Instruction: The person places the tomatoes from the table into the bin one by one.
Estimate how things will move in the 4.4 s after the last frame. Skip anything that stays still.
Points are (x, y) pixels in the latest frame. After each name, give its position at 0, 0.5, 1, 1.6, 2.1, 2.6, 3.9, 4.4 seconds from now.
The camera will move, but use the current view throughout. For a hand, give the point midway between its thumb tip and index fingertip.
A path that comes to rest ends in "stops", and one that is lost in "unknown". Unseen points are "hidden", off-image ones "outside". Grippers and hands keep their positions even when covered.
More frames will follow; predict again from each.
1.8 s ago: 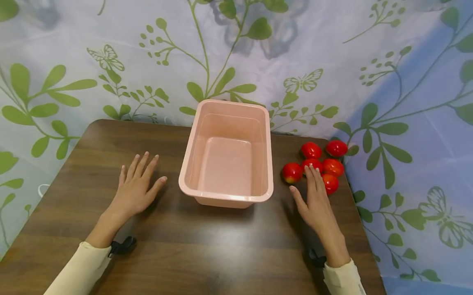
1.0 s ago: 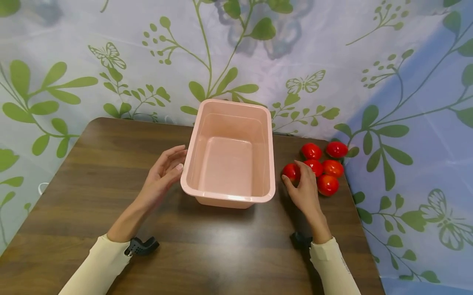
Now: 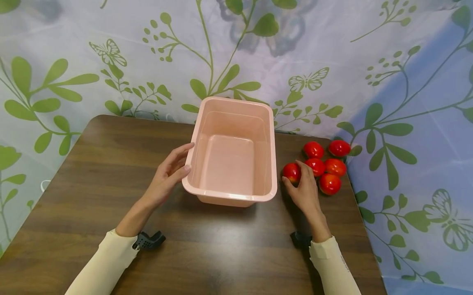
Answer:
red tomato: (291, 173) (292, 168) (300, 155) (290, 157) (261, 171) (246, 187) stops
right hand: (294, 170) (294, 164) (301, 152) (292, 155) (261, 172) (260, 173) (325, 165) (339, 174)

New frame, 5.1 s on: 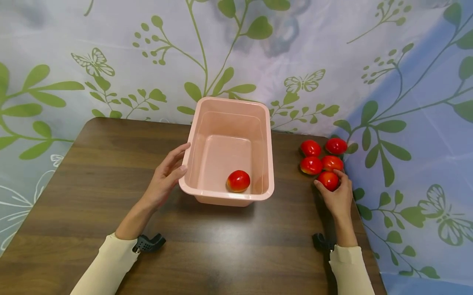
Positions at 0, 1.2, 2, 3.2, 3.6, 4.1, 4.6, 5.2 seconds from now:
red tomato: (328, 180) (334, 166) (327, 159) (242, 177) (210, 170) stops
right hand: (331, 176) (337, 160) (329, 153) (261, 162) (261, 161) (267, 159) (292, 155) (308, 159)

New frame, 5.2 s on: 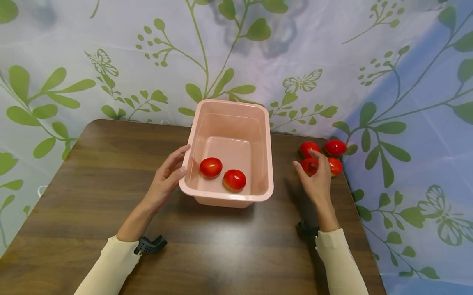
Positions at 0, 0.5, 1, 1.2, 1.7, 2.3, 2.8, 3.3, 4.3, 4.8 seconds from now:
red tomato: (310, 166) (310, 167) (309, 166) (309, 166) (310, 158) (311, 150) (296, 150) (272, 152) (225, 145) (225, 145)
right hand: (308, 158) (314, 161) (311, 164) (311, 164) (313, 156) (313, 148) (297, 150) (274, 151) (282, 152) (297, 149)

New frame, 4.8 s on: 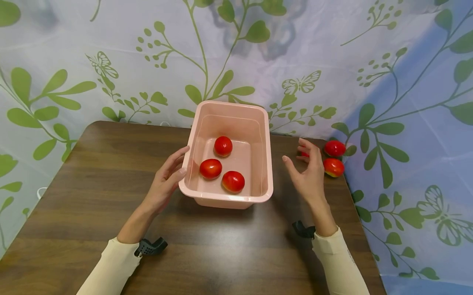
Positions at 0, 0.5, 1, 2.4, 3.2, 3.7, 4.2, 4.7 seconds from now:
red tomato: (305, 152) (305, 152) (308, 152) (311, 151) (308, 148) (304, 144) (274, 143) (241, 153)
right hand: (296, 150) (314, 144) (313, 146) (315, 148) (312, 145) (307, 143) (279, 143) (275, 148)

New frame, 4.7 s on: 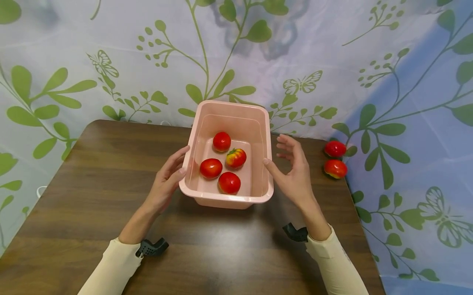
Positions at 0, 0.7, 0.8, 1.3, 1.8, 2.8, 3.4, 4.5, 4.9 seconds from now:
red tomato: (335, 169) (335, 169) (335, 169) (335, 169) (334, 168) (333, 167) (332, 168) (325, 150) (319, 149)
right hand: (276, 148) (293, 148) (298, 148) (320, 153) (336, 163) (337, 165) (336, 165) (328, 147) (322, 147)

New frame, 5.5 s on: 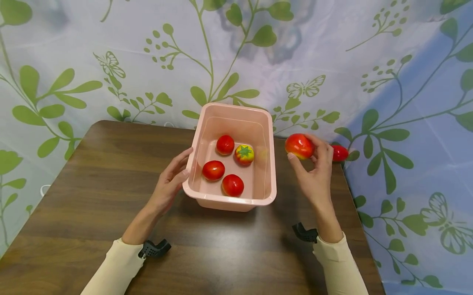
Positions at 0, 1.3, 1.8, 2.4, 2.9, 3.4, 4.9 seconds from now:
red tomato: (299, 146) (233, 162) stops
red tomato: (340, 153) (340, 153) (340, 153) (340, 153) (337, 151) (335, 152) (322, 148)
right hand: (301, 145) (293, 148) (309, 148) (336, 142) (341, 143) (341, 148) (325, 146)

